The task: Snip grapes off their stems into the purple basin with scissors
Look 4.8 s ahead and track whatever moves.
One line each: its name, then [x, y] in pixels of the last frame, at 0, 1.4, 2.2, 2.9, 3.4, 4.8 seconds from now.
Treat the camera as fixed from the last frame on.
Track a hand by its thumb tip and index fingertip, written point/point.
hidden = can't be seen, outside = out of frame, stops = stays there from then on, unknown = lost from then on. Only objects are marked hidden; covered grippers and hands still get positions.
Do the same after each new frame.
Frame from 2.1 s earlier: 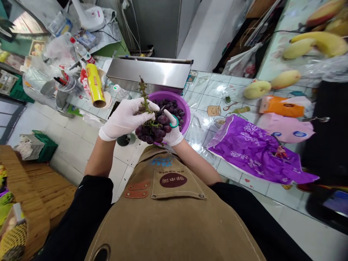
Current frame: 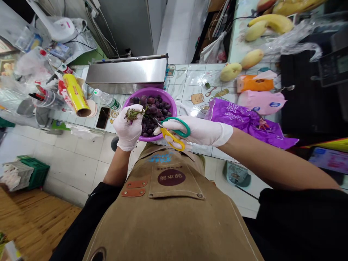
bunch of purple grapes on a green stem: [142, 115] [132, 116] [134, 115] [134, 115] [126, 113] [125, 118]
scissors with green and yellow handles: [165, 128] [152, 126] [150, 124] [150, 122] [155, 119] [148, 129]
left hand: [140, 111]/[140, 108] [128, 106]/[126, 110] [130, 107]/[128, 110] [132, 108]/[130, 110] [116, 103]/[117, 107] [115, 105]/[114, 110]
right hand: [158, 123]/[160, 136] [154, 115]/[143, 130] [146, 124]/[143, 127] [145, 119]/[140, 123] [156, 113]/[146, 124] [142, 134]/[148, 137]

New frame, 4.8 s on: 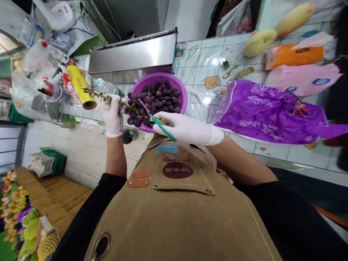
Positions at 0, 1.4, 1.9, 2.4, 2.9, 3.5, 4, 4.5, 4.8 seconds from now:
bunch of purple grapes on a green stem: [129, 108] [136, 114] [139, 119] [140, 123] [142, 125] [135, 118] [137, 120] [140, 121] [142, 120]
scissors with green and yellow handles: [154, 120] [163, 118] [164, 123] [167, 125] [168, 125] [168, 114] [164, 124] stops
left hand: [117, 94]/[118, 100] [136, 110]/[133, 111] [138, 119]/[134, 119] [145, 130]/[140, 127] [147, 128]/[144, 127] [127, 114]/[126, 114] [133, 117]/[131, 116] [141, 119]/[136, 117] [141, 118]/[136, 116]
right hand: [148, 125]/[154, 128] [157, 126]/[162, 129] [162, 120]/[171, 133] [170, 126]/[168, 135] [165, 129]/[170, 135] [164, 117]/[168, 128] [161, 133]/[172, 131] [164, 130]/[174, 129] [165, 127]/[172, 128]

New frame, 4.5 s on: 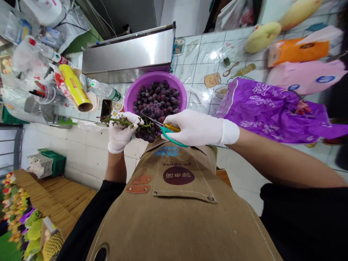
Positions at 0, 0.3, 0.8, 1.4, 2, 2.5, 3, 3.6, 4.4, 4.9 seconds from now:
bunch of purple grapes on a green stem: [138, 127] [139, 126] [134, 125] [132, 123] [131, 123] [136, 117] [146, 98] [142, 85] [136, 94] [137, 97]
scissors with green and yellow handles: [164, 128] [164, 126] [170, 127] [169, 134] [170, 133] [171, 133] [170, 114] [176, 112] [169, 121] [168, 122]
left hand: [138, 126]/[134, 122] [139, 125]/[133, 121] [129, 124]/[124, 122] [122, 120]/[118, 119] [129, 123]/[124, 119] [138, 113]/[135, 112] [147, 92]/[146, 91] [134, 70]/[131, 79] [118, 80]/[118, 86] [115, 84]/[119, 90]
right hand: [163, 136]/[173, 134] [164, 131]/[171, 133] [169, 127]/[177, 142] [171, 137]/[172, 151] unknown

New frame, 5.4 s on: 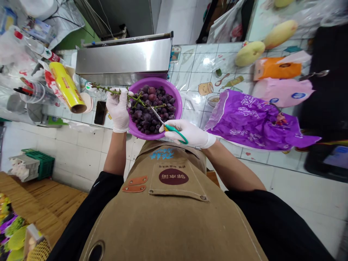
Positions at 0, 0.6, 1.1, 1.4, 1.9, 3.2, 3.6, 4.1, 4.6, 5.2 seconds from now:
bunch of purple grapes on a green stem: [139, 102] [135, 102] [134, 105] [135, 105] [138, 102] [132, 94] [122, 104] [74, 114] [92, 117] [124, 104]
scissors with green and yellow handles: [167, 127] [164, 133] [158, 135] [158, 135] [156, 130] [149, 122] [144, 122] [131, 111] [156, 119] [168, 150]
left hand: [120, 86]/[122, 92] [116, 83]/[117, 92] [106, 87]/[112, 93] [105, 88]/[112, 93] [121, 86]/[123, 93] [116, 73]/[115, 79] [107, 85]/[110, 94] [23, 93]/[33, 104] [51, 97]/[60, 108] [85, 84]/[96, 90]
right hand: [160, 134]/[161, 134] [163, 137]/[157, 140] [158, 138]/[152, 146] [155, 133]/[151, 145] [150, 131]/[159, 140] [133, 117]/[142, 114] [128, 120]/[141, 119] [118, 115]/[128, 110] [146, 116]/[150, 115] [175, 161]/[157, 150]

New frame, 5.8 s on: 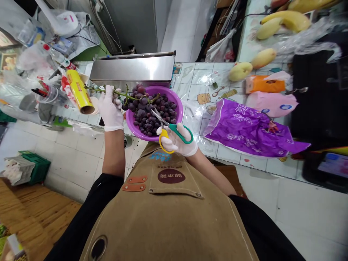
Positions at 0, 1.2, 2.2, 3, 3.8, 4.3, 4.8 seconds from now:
bunch of purple grapes on a green stem: [134, 100] [133, 95] [136, 89] [137, 92] [142, 88] [145, 86] [143, 92]
scissors with green and yellow handles: [167, 128] [169, 119] [166, 120] [161, 124] [171, 115] [173, 116] [161, 126]
left hand: [102, 77]/[111, 89] [108, 83]/[114, 90] [112, 81]/[116, 92] [110, 87]/[116, 91] unknown
right hand: [176, 120]/[162, 135] [169, 110]/[159, 123] [169, 107]/[157, 120] [160, 116]/[153, 126] [173, 109]/[164, 115] [175, 106]/[166, 116] [162, 120]/[154, 130]

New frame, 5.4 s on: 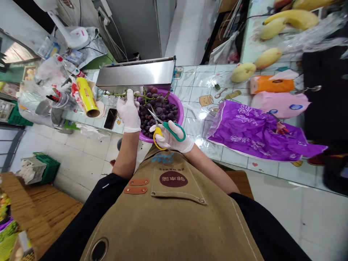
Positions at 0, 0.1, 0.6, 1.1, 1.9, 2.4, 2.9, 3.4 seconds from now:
bunch of purple grapes on a green stem: [146, 99] [147, 98] [147, 100] [149, 101] [149, 101] [154, 101] stops
scissors with green and yellow handles: [162, 125] [162, 124] [160, 123] [159, 124] [162, 125] [168, 123] [170, 123] [171, 125]
left hand: [127, 80]/[131, 94] [131, 81]/[133, 95] [132, 85]/[134, 97] [133, 83]/[135, 97] [130, 81]/[134, 93] [130, 82]/[136, 95] [132, 81]/[136, 96] [139, 82]/[139, 96]
right hand: [164, 117]/[151, 130] [164, 115]/[151, 128] [161, 117]/[150, 129] [158, 117]/[149, 129] [164, 116]/[157, 131] [171, 114]/[163, 124] [176, 113]/[167, 125] [177, 118]/[172, 132]

